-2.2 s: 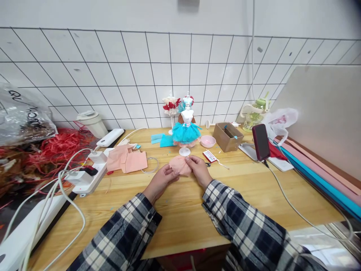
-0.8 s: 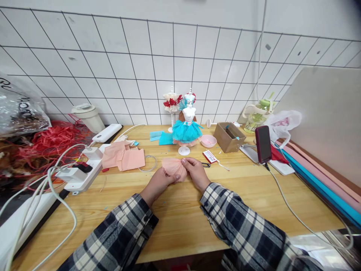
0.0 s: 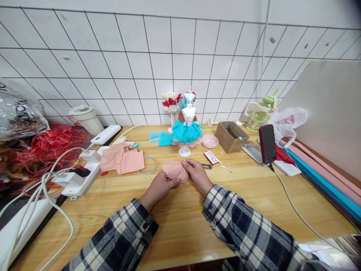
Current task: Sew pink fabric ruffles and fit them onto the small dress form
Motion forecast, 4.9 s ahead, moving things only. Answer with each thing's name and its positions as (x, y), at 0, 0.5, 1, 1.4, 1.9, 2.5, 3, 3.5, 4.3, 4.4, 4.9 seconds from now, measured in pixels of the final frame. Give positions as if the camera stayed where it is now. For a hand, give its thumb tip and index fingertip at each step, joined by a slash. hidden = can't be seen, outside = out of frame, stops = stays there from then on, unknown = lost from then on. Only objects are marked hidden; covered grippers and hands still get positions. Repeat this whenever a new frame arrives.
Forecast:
pink pleated fabric ruffle: (175, 171) (177, 169) (177, 171) (177, 172) (182, 186) (182, 184) (183, 180) (195, 180) (195, 170) stops
left hand: (185, 180)/(181, 179) (184, 180)/(181, 174) (184, 182)/(183, 179) (182, 173)/(183, 174) (178, 179)/(180, 177) (176, 180)/(179, 177) (177, 176)/(175, 176) (182, 177)/(184, 179) (190, 172)/(193, 171) (202, 175)/(206, 172) (224, 161)/(227, 159)
right hand: (182, 162)/(180, 165) (185, 161)/(183, 164) (184, 162)/(182, 165) (184, 162)/(181, 165) (181, 171)/(179, 172) (184, 173)/(179, 171) (183, 173)/(179, 169) (203, 160)/(201, 156) (221, 155)/(222, 157) (225, 158)/(228, 165) (230, 166)/(229, 168)

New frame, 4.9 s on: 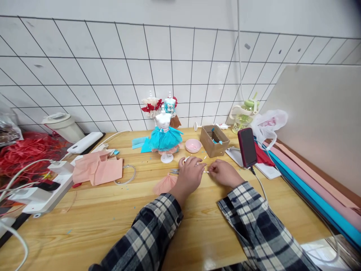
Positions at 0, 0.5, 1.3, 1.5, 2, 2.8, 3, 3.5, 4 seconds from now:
short white tape piece: hidden hidden hidden hidden (210, 147) (200, 151) (170, 162) (164, 171) (163, 175)
left hand: (204, 168)/(208, 166) (202, 174)/(206, 173) (204, 175)/(204, 175) (203, 174)/(203, 174) (199, 170)/(202, 170) (179, 182)/(182, 179) (152, 174)/(158, 170) (161, 178)/(159, 176) (161, 180)/(162, 183)
right hand: (211, 172)/(211, 174) (207, 173)/(208, 176) (207, 175)/(207, 175) (205, 173)/(205, 174) (205, 166)/(210, 146) (207, 176)/(197, 154) (182, 183)/(172, 160) (168, 198)/(165, 170) (167, 195)/(162, 175)

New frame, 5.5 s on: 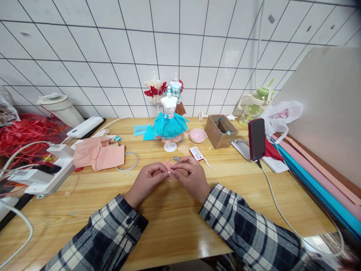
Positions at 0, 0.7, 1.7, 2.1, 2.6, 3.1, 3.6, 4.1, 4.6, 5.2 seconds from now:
short white tape piece: (169, 172) (172, 173) (170, 169) (169, 168) (170, 174) (163, 158) (164, 161) (163, 161) (168, 168) (171, 170)
left hand: (169, 173)/(168, 178) (171, 175)/(168, 179) (169, 171)/(167, 175) (167, 170)/(166, 174) (171, 174)/(170, 178) (162, 164)/(161, 164) (164, 165)/(163, 165) (161, 166)/(161, 165) (169, 172)/(167, 174) (170, 173)/(169, 177)
right hand: (172, 171)/(171, 168) (181, 161)/(180, 164) (179, 165)/(175, 162) (178, 168)/(172, 165) (171, 175)/(167, 175) (175, 168)/(172, 168) (176, 170)/(174, 172) (188, 151)/(184, 152) (194, 150)/(187, 142) (174, 168)/(174, 168)

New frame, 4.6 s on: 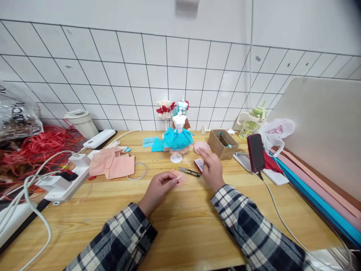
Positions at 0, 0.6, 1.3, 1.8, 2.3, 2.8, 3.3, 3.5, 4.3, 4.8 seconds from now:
short white tape piece: (178, 177) (180, 179) (179, 178) (181, 179) (182, 178) (179, 182) stops
left hand: (179, 181)/(177, 183) (181, 181)/(179, 185) (179, 181)/(176, 184) (180, 180)/(179, 181) (182, 183)/(187, 181) (179, 182)/(181, 186) (180, 184)/(183, 186) (180, 183)/(183, 187) (179, 182)/(180, 187) (179, 183)/(180, 189)
right hand: (201, 161)/(195, 154) (184, 177)/(183, 178) (187, 171)/(182, 168) (183, 177)/(184, 179) (183, 178)/(181, 179) (182, 181)/(179, 182) stops

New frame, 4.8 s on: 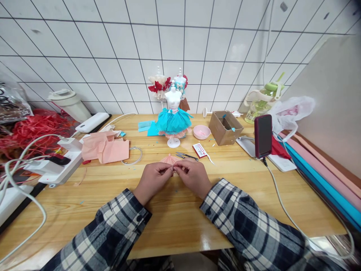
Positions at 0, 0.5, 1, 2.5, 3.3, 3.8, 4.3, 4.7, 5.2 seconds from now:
short white tape piece: (174, 169) (175, 170) (173, 169) (176, 170) (173, 168) (173, 165) (176, 170) (180, 165) hidden
left hand: (173, 168)/(174, 174) (174, 171)/(176, 175) (171, 168)/(174, 175) (174, 171)/(176, 177) (172, 168)/(174, 172) (174, 167)/(177, 171) (175, 169)/(176, 179) (175, 173)/(179, 177) (176, 173)/(179, 179)
right hand: (175, 167)/(173, 168) (175, 170)/(176, 171) (175, 168)/(172, 167) (178, 167)/(178, 168) (175, 168)/(172, 169) (176, 168)/(173, 167) (177, 167)/(177, 169) (183, 162)/(183, 163) (230, 126)/(231, 127)

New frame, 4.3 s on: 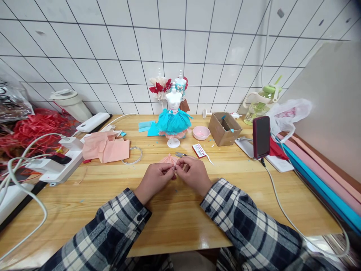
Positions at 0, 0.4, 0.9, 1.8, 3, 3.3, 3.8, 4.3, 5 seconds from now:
pink pleated fabric ruffle: (170, 160) (170, 160) (170, 160) (170, 160) (173, 166) (178, 175) (178, 177) (177, 179) (173, 181)
left hand: (175, 169)/(175, 178) (175, 172)/(179, 176) (176, 172)/(179, 179) (173, 169)/(179, 167) (169, 161)/(164, 160) (177, 168)/(176, 164) (180, 168)/(181, 167) (179, 166)/(180, 166) (176, 166)/(176, 169)
right hand: (177, 167)/(177, 168) (183, 162)/(182, 163) (229, 127)/(230, 128) (180, 162)/(177, 159) (185, 158)/(180, 156) (181, 163)/(181, 164) (178, 164)/(177, 163) (179, 163)/(178, 164) (182, 165)/(174, 161)

